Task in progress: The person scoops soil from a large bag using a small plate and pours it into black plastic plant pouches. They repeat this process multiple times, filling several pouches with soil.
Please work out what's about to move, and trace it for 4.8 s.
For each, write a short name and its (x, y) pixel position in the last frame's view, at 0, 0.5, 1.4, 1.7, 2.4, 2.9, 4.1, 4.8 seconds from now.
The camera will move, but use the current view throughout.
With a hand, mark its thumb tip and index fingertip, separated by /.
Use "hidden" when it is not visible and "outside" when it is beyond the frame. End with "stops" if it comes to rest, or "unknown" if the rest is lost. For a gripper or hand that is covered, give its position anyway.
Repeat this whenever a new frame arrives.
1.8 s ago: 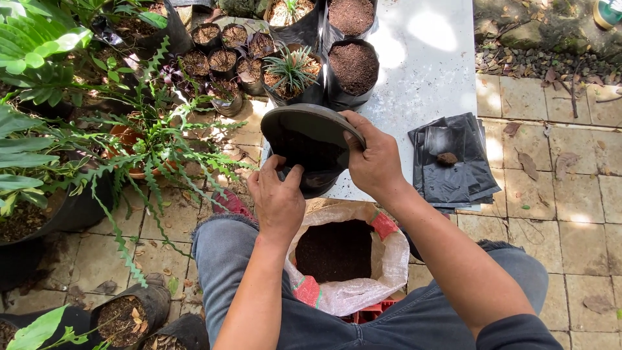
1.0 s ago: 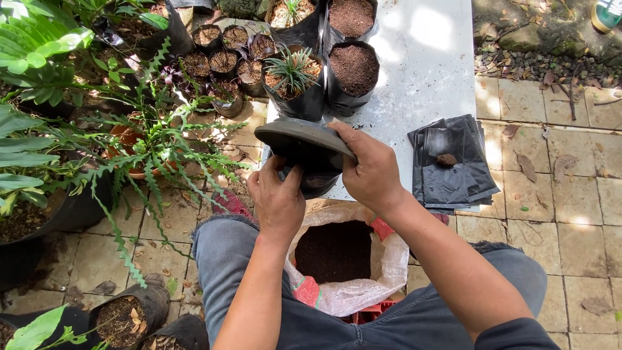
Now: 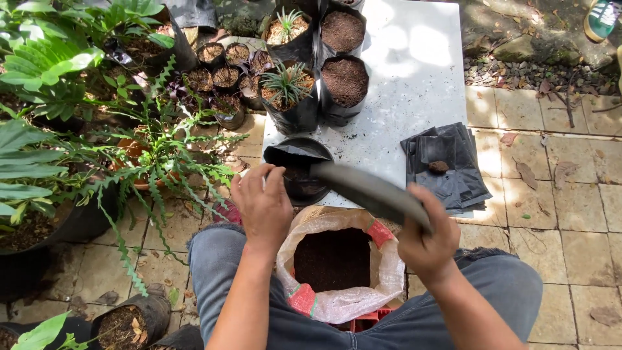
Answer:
round dark gray plate: (371, 192) (335, 261) (337, 259) (336, 258) (334, 259) (334, 257) (335, 237) (326, 245)
left hand: (278, 182)/(283, 170) (289, 137)/(277, 151) (342, 177)/(301, 195) (343, 186)/(310, 181) (338, 190)/(315, 187) (333, 186)/(312, 183) (301, 164)/(310, 152) (300, 238)/(287, 230)
right hand: (416, 206)/(414, 188) (367, 261)/(347, 244) (363, 257)/(345, 242) (364, 258)/(345, 241) (361, 257)/(345, 241) (364, 257)/(345, 242) (350, 245)/(341, 235) (339, 229)/(339, 233)

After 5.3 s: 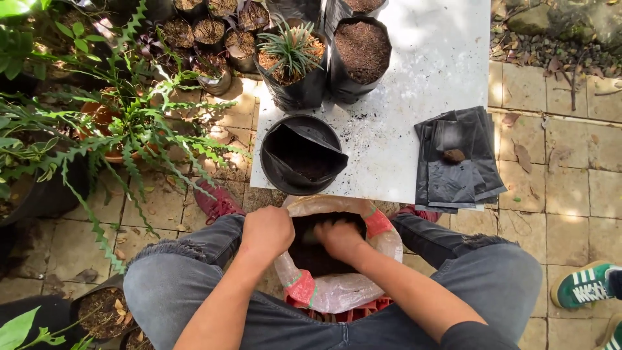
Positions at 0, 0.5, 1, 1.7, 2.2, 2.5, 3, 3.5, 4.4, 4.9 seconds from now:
round dark gray plate: (316, 236) (313, 239) (311, 242) (307, 253) (352, 244) (365, 250) (385, 197) (349, 120) (320, 132) (309, 137)
black plastic plant pouch: (304, 157) (304, 157) (304, 157) (304, 157) (304, 157) (304, 157) (304, 157) (293, 166) (300, 170) (302, 172)
left hand: (285, 219)/(280, 229) (289, 221)/(283, 229) (291, 220)/(284, 226) (288, 220)/(280, 226) (290, 220)/(279, 225) (278, 213)/(258, 214) (290, 182)/(256, 151) (291, 183)/(258, 143) (280, 167)/(274, 156) (273, 156)/(264, 141)
right hand: (329, 236)/(323, 230) (340, 224)/(337, 216) (330, 249)/(319, 236) (325, 256)/(314, 246) (373, 237)/(366, 219) (384, 243)/(380, 225) (415, 197)/(420, 185) (392, 114)/(387, 94) (364, 121)/(348, 99) (358, 130)/(338, 102)

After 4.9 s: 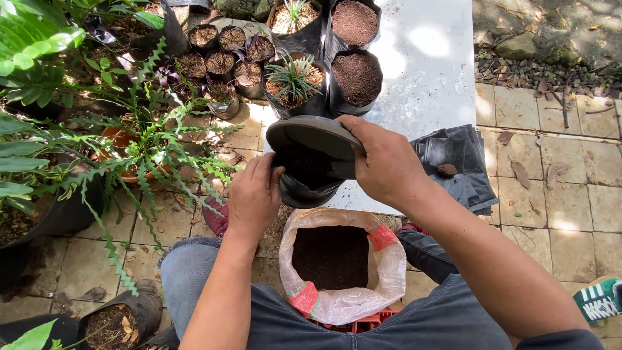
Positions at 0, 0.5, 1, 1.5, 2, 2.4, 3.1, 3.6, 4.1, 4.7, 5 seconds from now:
round dark gray plate: (314, 147) (307, 146) (305, 149) (371, 244) (327, 258) (329, 257) (336, 245) (339, 247) (330, 267) (375, 254) (373, 258)
black plastic plant pouch: (307, 183) (310, 179) (309, 178) (308, 174) (303, 169) stops
left hand: (282, 167)/(274, 153) (280, 162)/(271, 150) (290, 169)/(277, 183) (274, 151)/(276, 157) (332, 194)/(323, 175) (320, 186)/(320, 190) (298, 236)/(296, 230) (290, 234)/(276, 229) (291, 230)/(286, 234) (298, 231)/(283, 232) (296, 227)/(278, 238)
right hand: (357, 140)/(339, 117) (349, 150)/(330, 122) (350, 157)/(327, 129) (414, 261)/(397, 228) (343, 264)/(338, 250) (351, 268)/(341, 253) (354, 255)/(349, 244) (356, 257)/(355, 250) (350, 258)/(342, 248) (400, 247)/(395, 233) (398, 249)/(395, 238)

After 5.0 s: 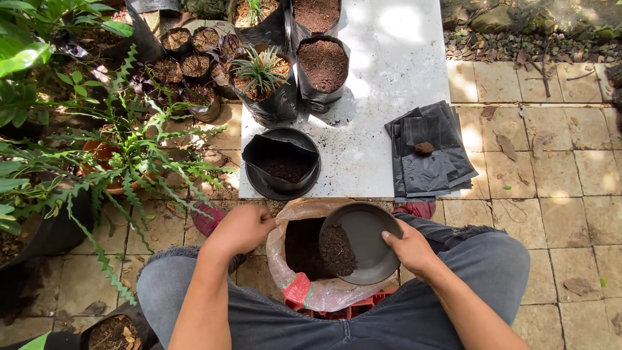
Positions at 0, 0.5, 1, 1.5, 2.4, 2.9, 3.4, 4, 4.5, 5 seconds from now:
round dark gray plate: (361, 243) (349, 148) (313, 121) (297, 127) (276, 128) (275, 135) (364, 138) (351, 138) stops
left hand: (277, 219)/(260, 232) (284, 192)/(238, 159) (285, 190)/(247, 157) (287, 189)/(242, 153) (285, 189)/(233, 152) (280, 182)/(234, 153) (262, 152)/(246, 137) (250, 141)/(257, 139) (264, 149)/(224, 142) (247, 156)/(236, 128)
right hand: (383, 231)/(381, 221) (380, 141)/(382, 137) (346, 103)/(342, 96) (333, 109)/(320, 99) (314, 128)/(295, 106) (323, 138)/(296, 120) (395, 149)/(378, 171) (315, 163)/(318, 151) (300, 155)/(306, 138) (304, 146)/(306, 149)

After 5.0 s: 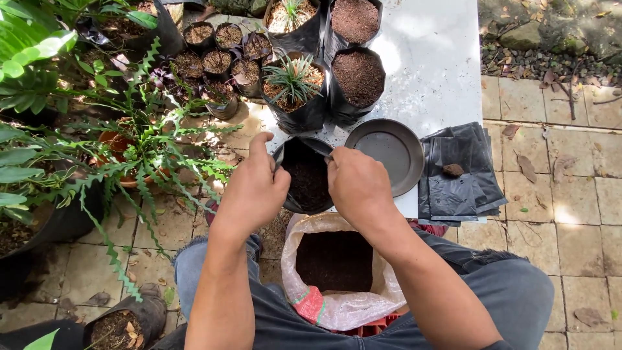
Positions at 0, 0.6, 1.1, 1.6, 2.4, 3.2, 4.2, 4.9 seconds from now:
round dark gray plate: (384, 157) (384, 157) (384, 157) (384, 157) (384, 157) (384, 157) (399, 171) (346, 225)
left hand: (280, 173)/(269, 141) (278, 180)/(271, 188) (283, 162)/(266, 181) (276, 176)/(271, 182) (275, 183)/(261, 184) (263, 153)/(261, 149) (237, 152)/(236, 158) (299, 228)/(289, 231)
right hand: (334, 161)/(335, 165) (329, 164)/(330, 163) (325, 167)/(340, 159) (327, 159)/(333, 164) (333, 164)/(342, 161) (340, 189)/(343, 180) (431, 188)/(454, 173) (366, 238)/(364, 220)

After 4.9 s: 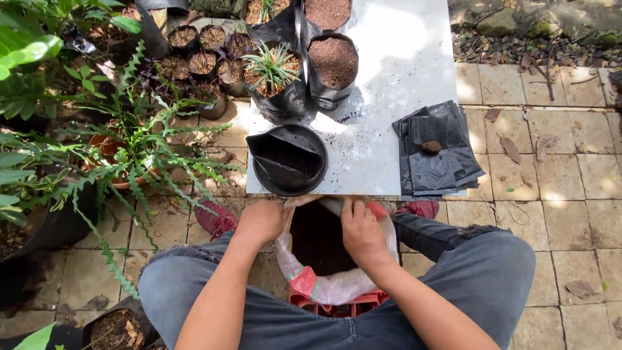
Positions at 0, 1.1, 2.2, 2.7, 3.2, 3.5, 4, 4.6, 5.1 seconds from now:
round dark gray plate: (333, 206) (299, 252) (299, 242) (306, 237) (316, 235) (315, 244) (314, 255) (342, 238) (366, 232)
left hand: (286, 211)/(278, 216) (280, 227)/(276, 211) (279, 225)/(276, 217) (279, 225)/(277, 215) (279, 226)/(277, 214) (281, 227)/(279, 218) (280, 229)/(277, 217) (282, 228)/(279, 218) (284, 214)/(268, 203)
right hand: (352, 217)/(349, 200) (317, 255)/(304, 246) (319, 250)/(309, 238) (328, 239)/(318, 229) (339, 248)/(327, 228) (333, 253)/(326, 241) (333, 250)/(320, 235) (361, 226)/(352, 213) (384, 225)/(382, 210)

